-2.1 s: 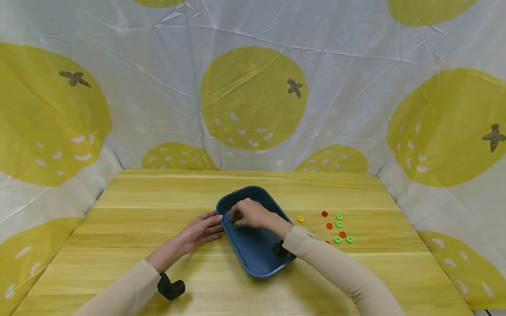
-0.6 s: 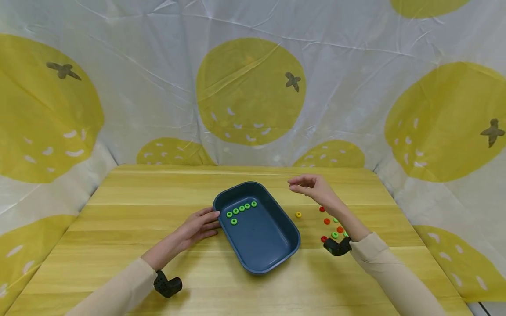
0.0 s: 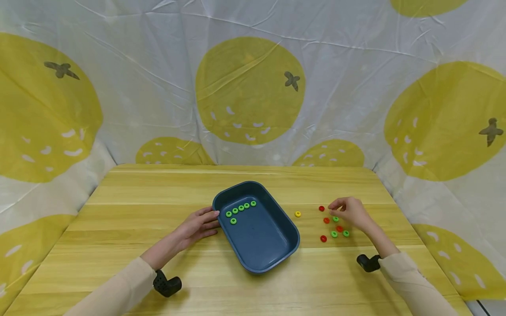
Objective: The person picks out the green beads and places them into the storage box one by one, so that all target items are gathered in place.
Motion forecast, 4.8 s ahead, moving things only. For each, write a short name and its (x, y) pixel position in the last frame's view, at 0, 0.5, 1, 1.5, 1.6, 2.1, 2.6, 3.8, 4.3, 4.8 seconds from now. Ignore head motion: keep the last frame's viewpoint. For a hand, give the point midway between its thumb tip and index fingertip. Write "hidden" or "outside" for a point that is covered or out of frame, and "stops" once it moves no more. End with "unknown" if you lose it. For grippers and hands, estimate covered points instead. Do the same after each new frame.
green ring bead: (335, 219) (335, 218) (330, 208) (310, 192) (302, 188) (256, 175) (236, 201) (240, 217) stops
right hand: (325, 211) (328, 220) (324, 210) (305, 195) (297, 191) (252, 179) (230, 202) (230, 202) (233, 197) (259, 185)

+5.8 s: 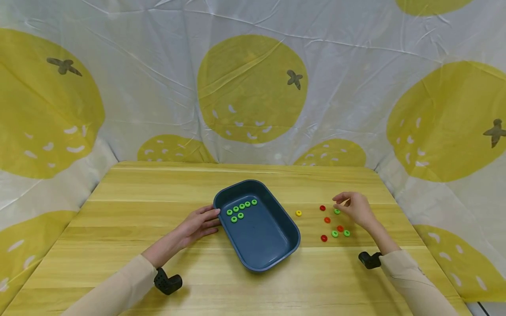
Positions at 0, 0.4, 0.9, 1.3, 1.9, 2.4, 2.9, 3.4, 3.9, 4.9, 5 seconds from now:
green ring bead: (337, 211) (337, 210) (337, 207) (331, 198) (297, 177) (263, 172) (245, 194) (245, 212) stops
right hand: (330, 204) (331, 211) (331, 207) (327, 197) (292, 178) (258, 173) (238, 195) (236, 212) (237, 211) (246, 185) (252, 184)

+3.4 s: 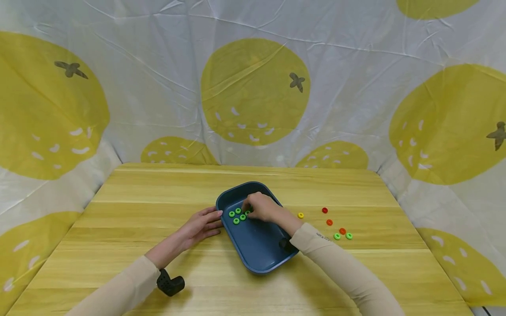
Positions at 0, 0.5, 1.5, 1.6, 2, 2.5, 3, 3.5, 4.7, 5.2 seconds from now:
green ring bead: (349, 235) (349, 235) (349, 235) (349, 235) (349, 235) (349, 235) (349, 235) (350, 233) (303, 194) (275, 182)
right hand: (238, 214) (239, 213) (248, 187) (254, 185) (290, 190) (331, 210) (343, 235) (343, 234) (297, 196) (269, 183)

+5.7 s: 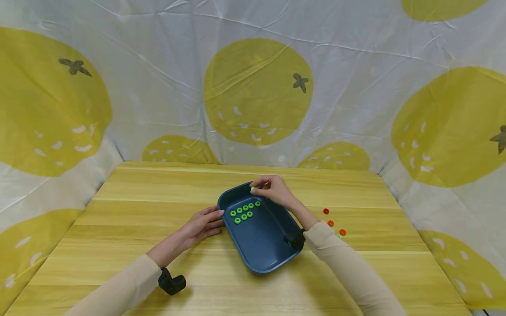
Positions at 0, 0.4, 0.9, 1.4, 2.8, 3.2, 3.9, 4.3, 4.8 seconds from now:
green ring bead: (253, 189) (254, 207) (255, 211) stops
right hand: (246, 190) (245, 208) (246, 212) (241, 200) (299, 201) (324, 217) (333, 238) (333, 240) (331, 229)

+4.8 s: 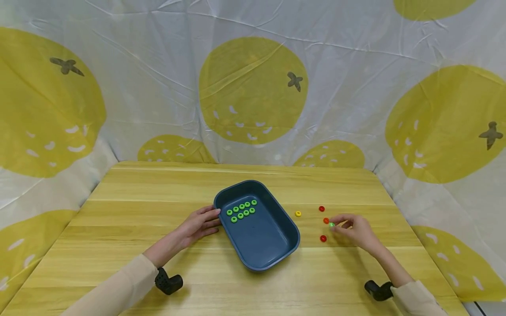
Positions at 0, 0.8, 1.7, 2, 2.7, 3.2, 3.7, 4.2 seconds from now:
green ring bead: (331, 225) (313, 202) (248, 182) (237, 189) (236, 221) (237, 225) stops
right hand: (327, 226) (309, 204) (243, 183) (231, 190) (229, 223) (230, 226) (230, 218) (230, 203)

